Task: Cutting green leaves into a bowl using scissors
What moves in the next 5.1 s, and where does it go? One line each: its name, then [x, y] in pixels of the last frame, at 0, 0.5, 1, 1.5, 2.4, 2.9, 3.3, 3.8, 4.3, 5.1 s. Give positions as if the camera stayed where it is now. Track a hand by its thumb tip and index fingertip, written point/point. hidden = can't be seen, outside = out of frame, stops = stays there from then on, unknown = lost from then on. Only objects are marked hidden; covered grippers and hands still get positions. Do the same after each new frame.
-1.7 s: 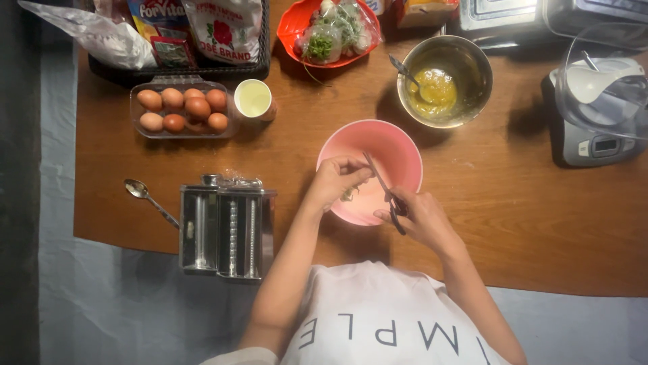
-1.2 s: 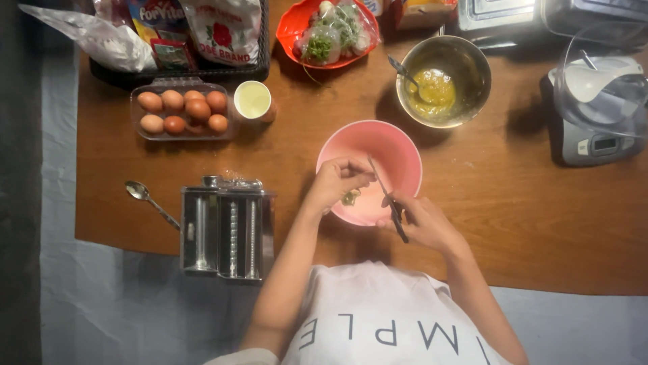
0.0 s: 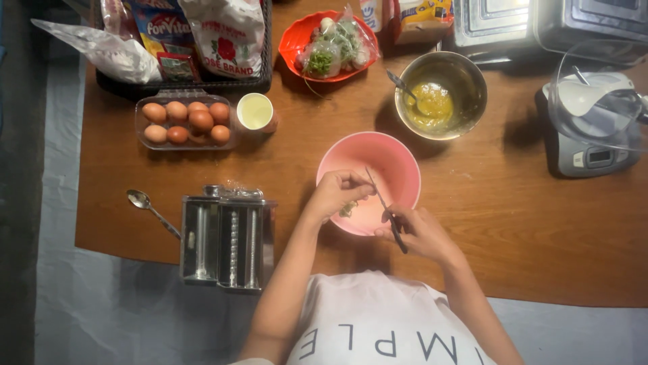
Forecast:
black-handled scissors: [387, 210] [390, 208] [388, 208] [397, 211] [397, 217] [389, 219] [390, 218] [385, 217] [389, 215] [389, 209]
left hand: [374, 190]/[369, 183] [373, 190]/[371, 181] [373, 189]/[371, 180] [380, 188]/[374, 179] [381, 198]/[377, 189] [376, 203]/[373, 193] [377, 200]/[375, 189] [374, 196]/[369, 185] [378, 198]/[375, 186] [377, 191]/[374, 180]
right hand: [379, 234]/[383, 220] [379, 232]/[383, 223] [378, 229]/[383, 222] [390, 235]/[395, 226] [389, 240]/[394, 230] [380, 241]/[386, 233] [381, 245]/[389, 231] [374, 244]/[387, 232] [379, 238]/[383, 230] [378, 229]/[382, 227]

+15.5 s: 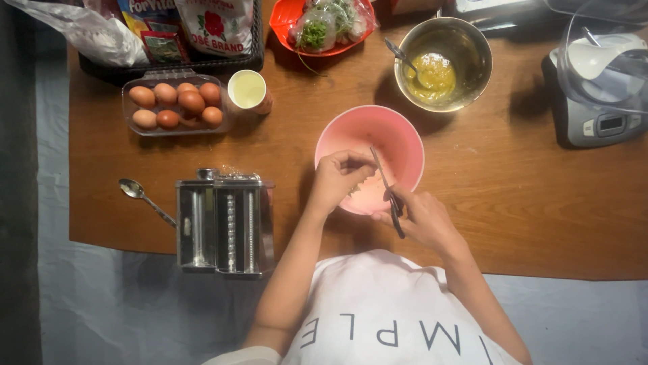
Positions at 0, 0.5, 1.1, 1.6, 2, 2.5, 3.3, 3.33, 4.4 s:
small bunch of green leaves: [366, 166] [367, 165] [368, 164] [368, 163] [368, 164] [368, 165] [369, 163] [369, 163] [352, 162]
left hand: [377, 170]/[372, 158] [378, 169]/[373, 159] [374, 169]/[373, 158] [375, 167]/[372, 155] [374, 167]/[372, 154] [375, 169]/[372, 159] [374, 169]/[371, 159] [374, 169]/[371, 159] [363, 164]/[361, 155]
right hand: [377, 219]/[387, 203] [377, 216]/[388, 203] [378, 212]/[387, 203] [378, 212]/[386, 203] [377, 219]/[384, 205] [377, 218]/[383, 205] [377, 214]/[388, 206] [378, 214]/[388, 206] [390, 212]/[399, 204]

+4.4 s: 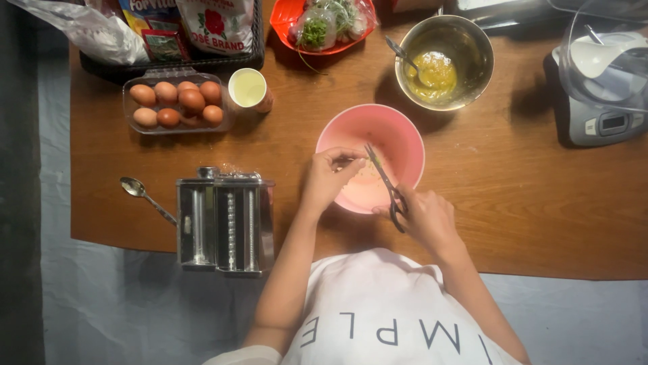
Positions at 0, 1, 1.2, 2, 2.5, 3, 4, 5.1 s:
small bunch of green leaves: [352, 160] hidden hidden hidden [349, 153] [364, 164] [372, 166] [371, 166]
left hand: [364, 163]/[362, 154] [366, 170]/[370, 164] [363, 166]/[366, 160] [360, 157]/[363, 151] [363, 151]/[356, 137] [377, 164]/[372, 150] [377, 170]/[365, 161] [375, 170]/[362, 163]
right hand: [391, 211]/[400, 203] [394, 210]/[406, 197] [395, 212]/[405, 199] [396, 214]/[405, 200] [388, 217]/[394, 196] [380, 217]/[388, 195] [379, 219]/[386, 202] [382, 214]/[387, 206]

